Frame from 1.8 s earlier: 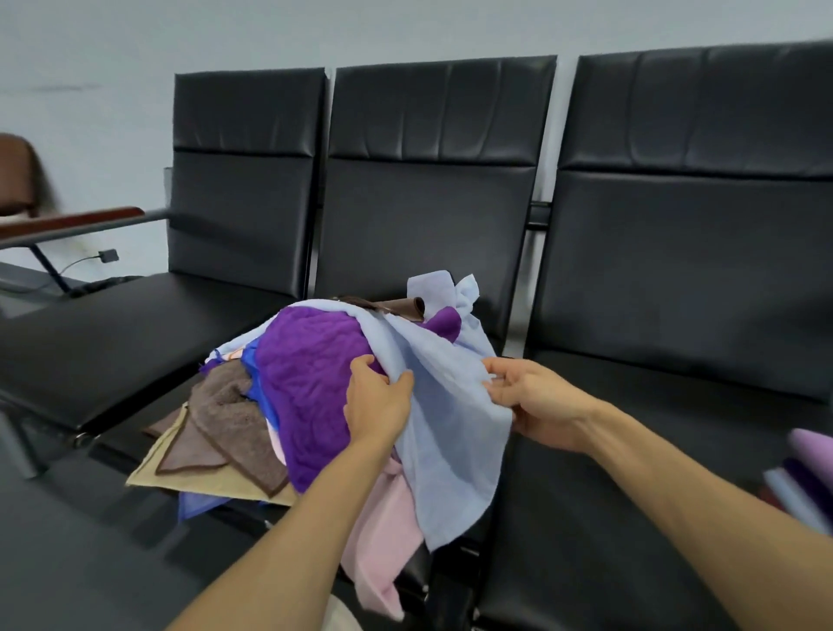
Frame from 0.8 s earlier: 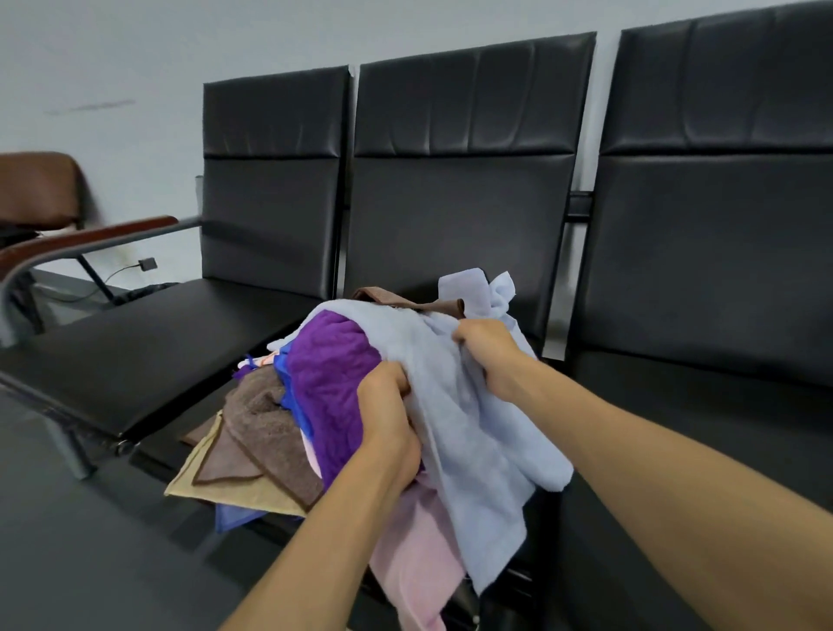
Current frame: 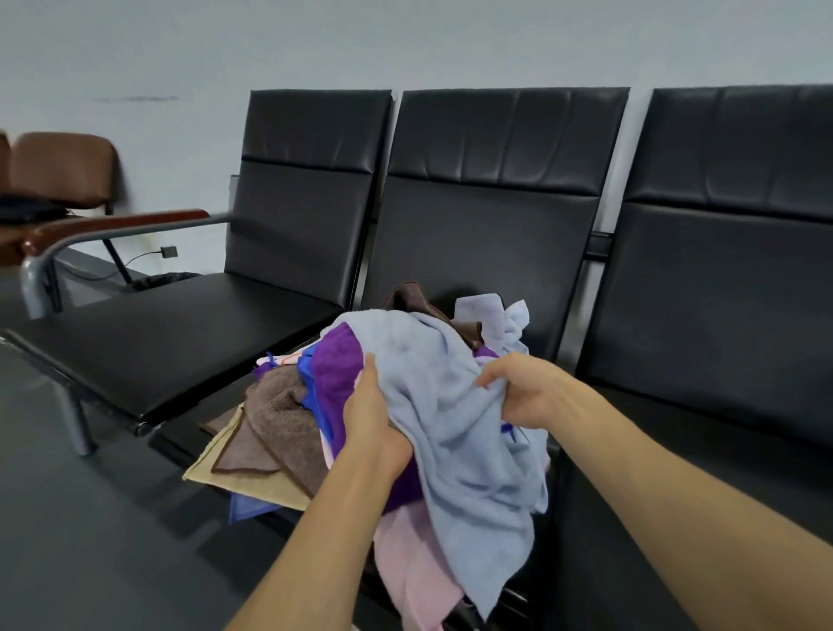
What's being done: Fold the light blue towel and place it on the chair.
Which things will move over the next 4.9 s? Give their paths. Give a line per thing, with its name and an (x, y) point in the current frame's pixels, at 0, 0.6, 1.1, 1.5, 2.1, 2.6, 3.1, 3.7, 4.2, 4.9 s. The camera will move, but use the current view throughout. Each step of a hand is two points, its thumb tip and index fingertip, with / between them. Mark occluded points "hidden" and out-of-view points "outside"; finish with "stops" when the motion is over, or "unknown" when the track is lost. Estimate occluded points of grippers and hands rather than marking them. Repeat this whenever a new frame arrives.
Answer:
light blue towel: (453, 436) (440, 290) (663, 257) outside outside outside outside outside outside outside
left hand: (382, 352)/(405, 360) (357, 172)/(359, 185) outside/(517, 21) outside/(663, 74) (752, 91)/(703, 127) (791, 177)/(763, 183) (746, 162)/(731, 177) (673, 165)/(678, 187) (642, 112)/(656, 126) (634, 211)/(623, 202)
right hand: (471, 389)/(459, 373) (558, 88)/(559, 63) outside outside outside outside outside outside outside outside

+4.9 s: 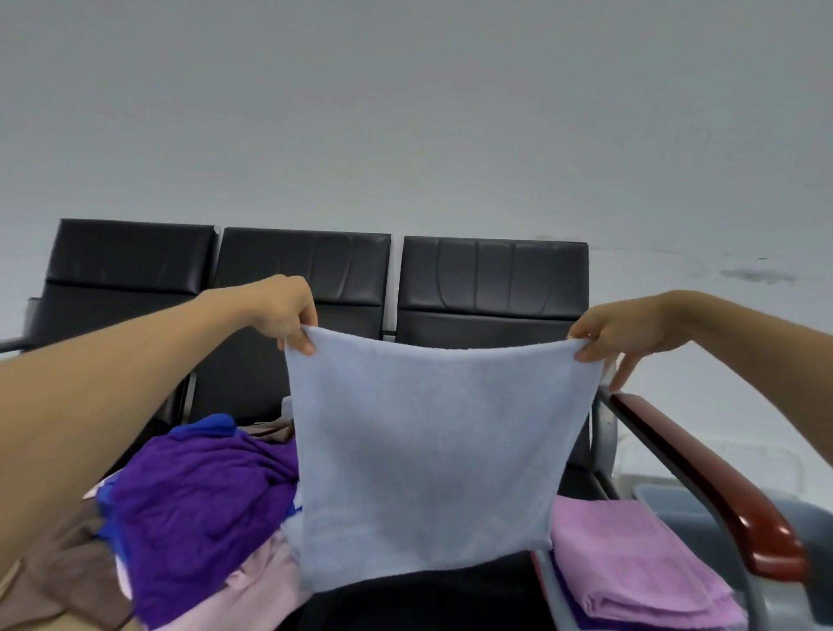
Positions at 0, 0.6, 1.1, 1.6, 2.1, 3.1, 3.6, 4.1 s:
light blue towel: (436, 455) (433, 537) (429, 580) (423, 585) (412, 594) (411, 595) (409, 600) (399, 593)
left hand: (314, 351)/(312, 345) (334, 397)/(342, 397) (326, 522)/(342, 513) (309, 564)/(316, 564) (338, 551)/(354, 552) (345, 557)/(348, 549) (337, 561)/(332, 540) (312, 549)/(337, 531)
right hand: (580, 360)/(576, 377) (544, 417)/(553, 425) (535, 527)/(530, 534) (538, 569)/(535, 576) (455, 603)/(451, 582) outside/(439, 593) outside/(440, 594) outside/(429, 593)

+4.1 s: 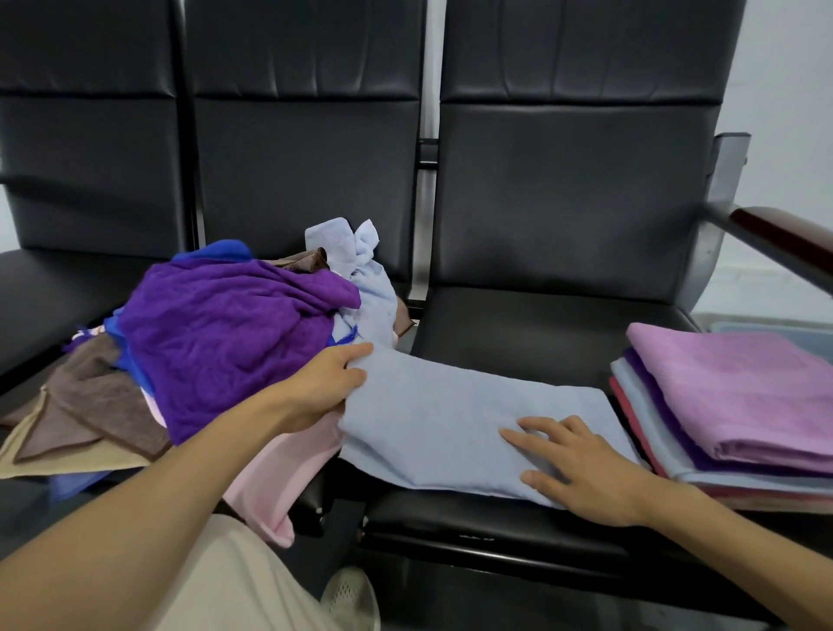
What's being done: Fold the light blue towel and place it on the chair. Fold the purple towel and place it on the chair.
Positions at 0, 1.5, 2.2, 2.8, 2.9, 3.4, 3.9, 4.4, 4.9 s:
light blue towel: (471, 427) (521, 448) (517, 445) (681, 328) (725, 335) (729, 382) (769, 378) stops
purple towel: (228, 336) (228, 336) (228, 336) (228, 336) (228, 336) (228, 336) (228, 336) (197, 312) (205, 286)
left hand: (361, 381)/(388, 363) (474, 398)/(472, 385) (483, 424)/(467, 416) (646, 303)/(634, 289) (693, 310)/(678, 295) (696, 363)/(666, 340) (366, 313)/(379, 320) (210, 317)/(222, 312) (245, 333)/(203, 278)
right hand: (521, 470)/(499, 425) (590, 434)/(609, 437) (561, 432)/(581, 422) (793, 299)/(805, 267) outside outside/(825, 310) (447, 326)/(445, 306) (299, 336)/(308, 336) (294, 239)/(272, 236)

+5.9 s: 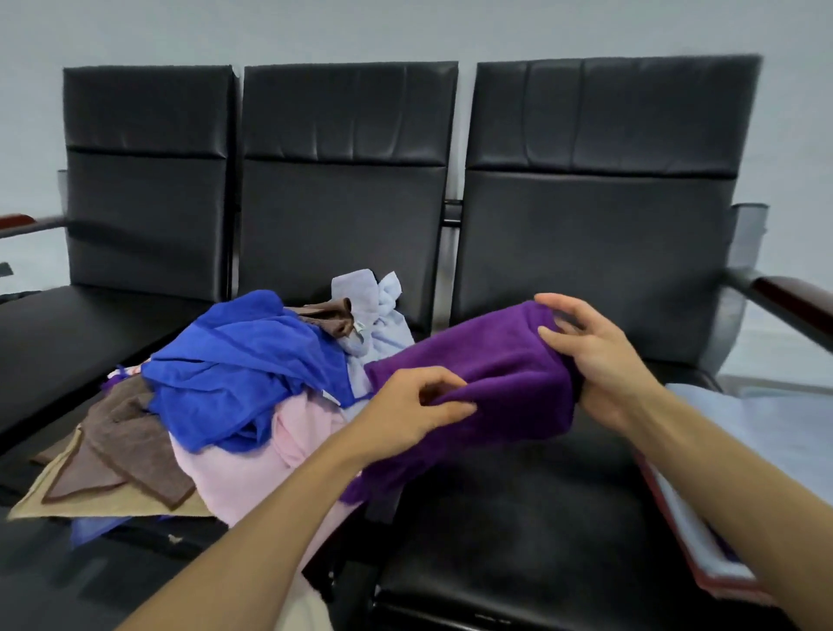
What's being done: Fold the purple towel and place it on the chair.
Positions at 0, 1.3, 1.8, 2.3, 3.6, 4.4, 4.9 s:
purple towel: (482, 388) (572, 510) (567, 432) (638, 382) (766, 363) (525, 510) (543, 528)
left hand: (475, 408)/(479, 397) (445, 365)/(456, 384) (394, 318)/(411, 334) (392, 250)/(416, 254) (421, 238)/(427, 257) (408, 465)/(415, 415) (418, 478)/(409, 439)
right hand: (536, 335)/(530, 302) (623, 456)/(614, 439) (669, 356)/(659, 358) (759, 282)/(728, 291) (811, 294)/outside (564, 538)/(552, 481) (551, 525)/(541, 463)

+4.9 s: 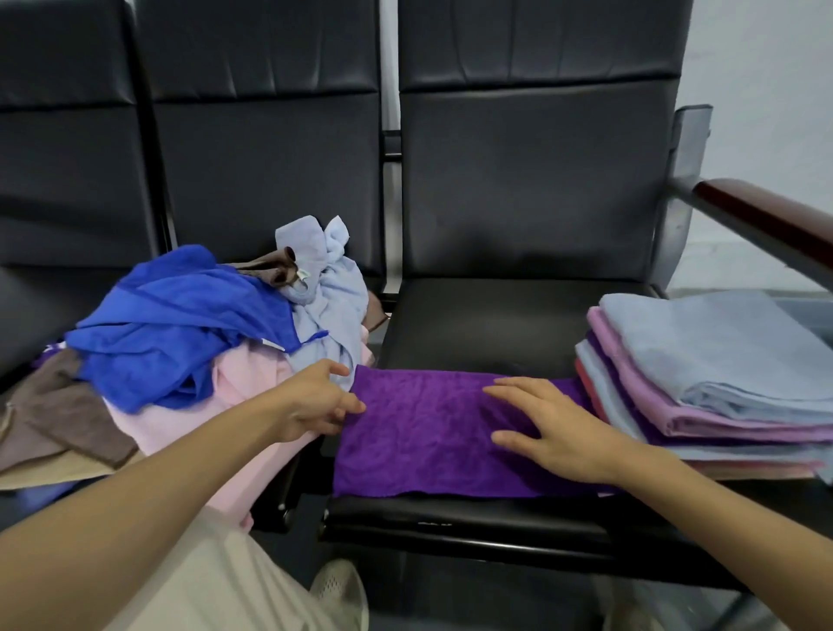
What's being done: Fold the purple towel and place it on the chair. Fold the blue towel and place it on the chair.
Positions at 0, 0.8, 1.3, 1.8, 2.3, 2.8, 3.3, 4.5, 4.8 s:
purple towel: (456, 433) (459, 434) (463, 431) (458, 423) (473, 461) (462, 447) (464, 383) (748, 338) (748, 338)
left hand: (363, 412)/(356, 378) (390, 428)/(369, 409) (388, 389)/(393, 386) (374, 366)/(385, 355) (497, 396)/(489, 372) (430, 425)/(403, 438) (438, 365)/(427, 358) (526, 302)/(533, 289) (347, 299)/(359, 302)
right hand: (484, 436)/(480, 383) (483, 460)/(474, 409) (484, 461)/(469, 406) (446, 467)/(440, 409) (537, 402)/(529, 384) (516, 434)/(559, 461) (514, 364)/(525, 332) (642, 318)/(629, 284) (422, 325)/(416, 302)

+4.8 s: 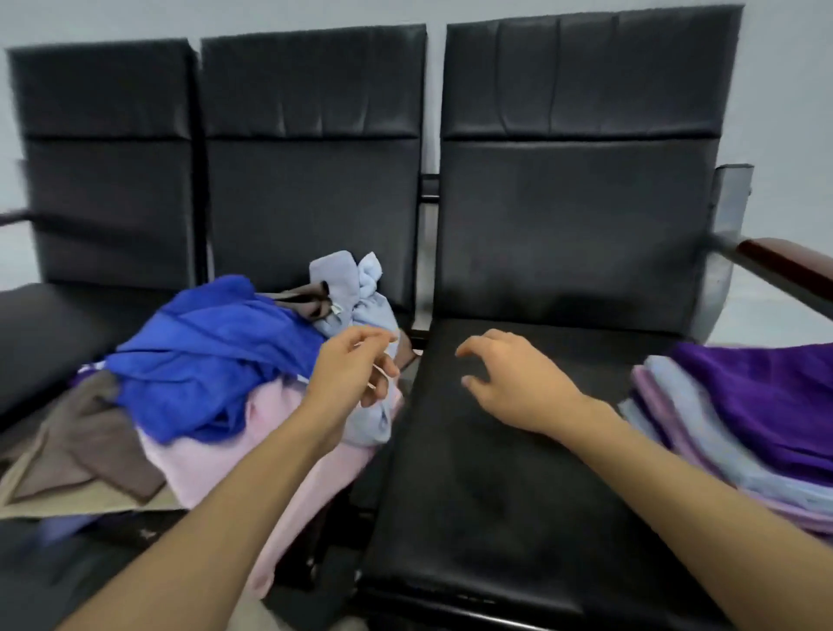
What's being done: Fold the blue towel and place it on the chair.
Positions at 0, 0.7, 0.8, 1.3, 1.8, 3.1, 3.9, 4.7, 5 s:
blue towel: (211, 359) (213, 353) (223, 348) (291, 356) (523, 427) (532, 439) (513, 380) (494, 479) (502, 474)
left hand: (387, 342)/(399, 345) (195, 358)/(199, 355) (191, 357)/(195, 355) (257, 338)/(260, 329) (479, 371)/(477, 425) (407, 366)/(404, 381) (398, 356)/(411, 356) (385, 413)/(414, 401) (399, 405)/(410, 374)
right hand: (461, 373)/(455, 348) (290, 351)/(286, 358) (290, 332)/(279, 340) (328, 338)/(337, 335) (583, 348)/(584, 345) (672, 379)/(680, 381) (669, 405)/(665, 393) (573, 451)/(581, 460) (593, 457)/(585, 449)

